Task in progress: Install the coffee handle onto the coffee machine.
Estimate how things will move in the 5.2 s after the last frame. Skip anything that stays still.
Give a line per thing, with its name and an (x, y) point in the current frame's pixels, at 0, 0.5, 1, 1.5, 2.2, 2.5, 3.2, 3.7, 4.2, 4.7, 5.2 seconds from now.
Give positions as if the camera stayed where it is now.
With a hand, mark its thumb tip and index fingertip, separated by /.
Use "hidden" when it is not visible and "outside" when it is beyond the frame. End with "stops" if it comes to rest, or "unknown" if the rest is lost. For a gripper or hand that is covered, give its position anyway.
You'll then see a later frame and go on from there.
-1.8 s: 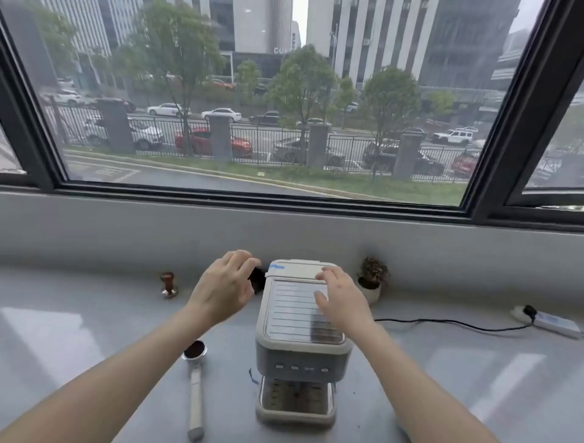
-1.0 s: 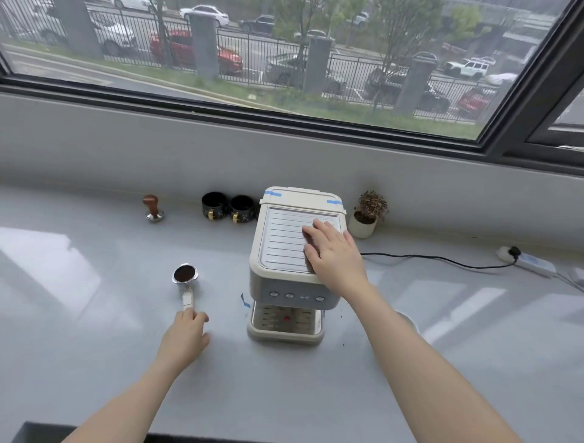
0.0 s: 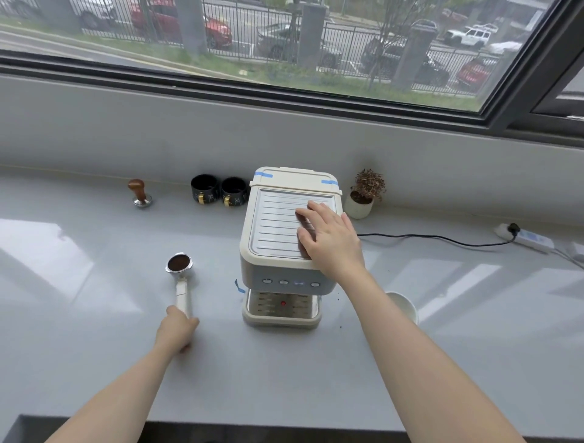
cream-handled portafilter: (182, 292) (201, 298) (230, 312) (244, 309) (244, 296) (240, 292) (266, 307) (267, 307) (270, 308) stops
left hand: (189, 322)/(178, 320) (191, 333)/(187, 330) (211, 344)/(214, 336) (234, 329)/(239, 321) (233, 313)/(241, 305) (230, 308)/(239, 300) (261, 334)/(259, 331) (272, 323)/(266, 327) (273, 322)/(269, 330) (281, 325)/(278, 330) (282, 324)/(274, 332)

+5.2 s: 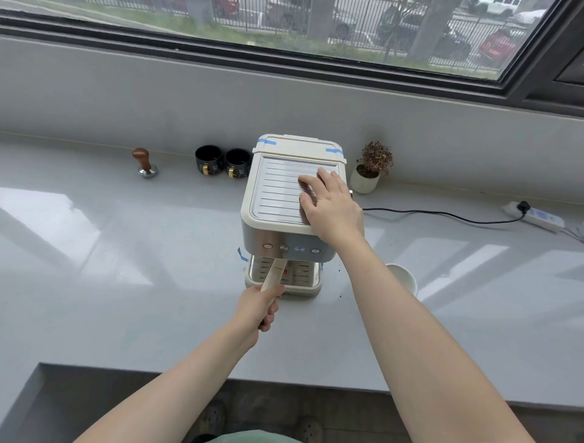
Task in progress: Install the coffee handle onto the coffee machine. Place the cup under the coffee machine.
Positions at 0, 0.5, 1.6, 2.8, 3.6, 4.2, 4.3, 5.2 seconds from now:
white cup: (400, 281) (400, 281) (400, 281) (398, 285) (387, 287) (319, 270) (310, 272) (289, 267)
left hand: (284, 289)/(276, 296) (289, 288)/(284, 296) (270, 238)/(272, 210) (277, 245)/(272, 213) stops
right hand: (306, 190)/(302, 176) (308, 188)/(305, 173) (350, 229)/(342, 211) (382, 291)/(417, 288) (392, 301)/(391, 305) (331, 273)/(333, 279) (323, 272)/(326, 278) (296, 251)/(303, 246)

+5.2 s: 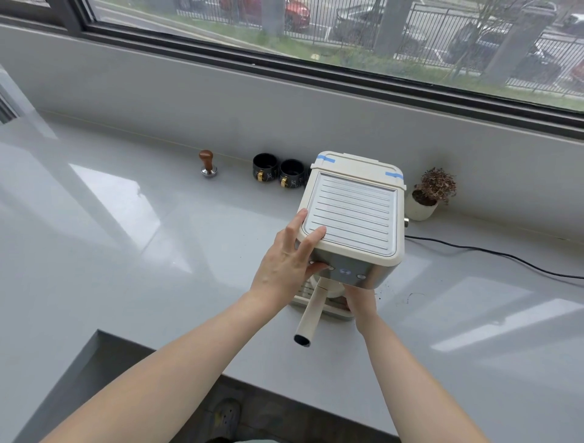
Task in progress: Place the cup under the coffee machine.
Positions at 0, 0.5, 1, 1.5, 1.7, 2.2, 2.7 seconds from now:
right hand: (338, 271)/(346, 267) (352, 286)/(352, 295) (410, 241)/(405, 230) (342, 270)/(382, 244) (341, 270)/(381, 244) (342, 273)/(381, 245) (347, 273)/(382, 245)

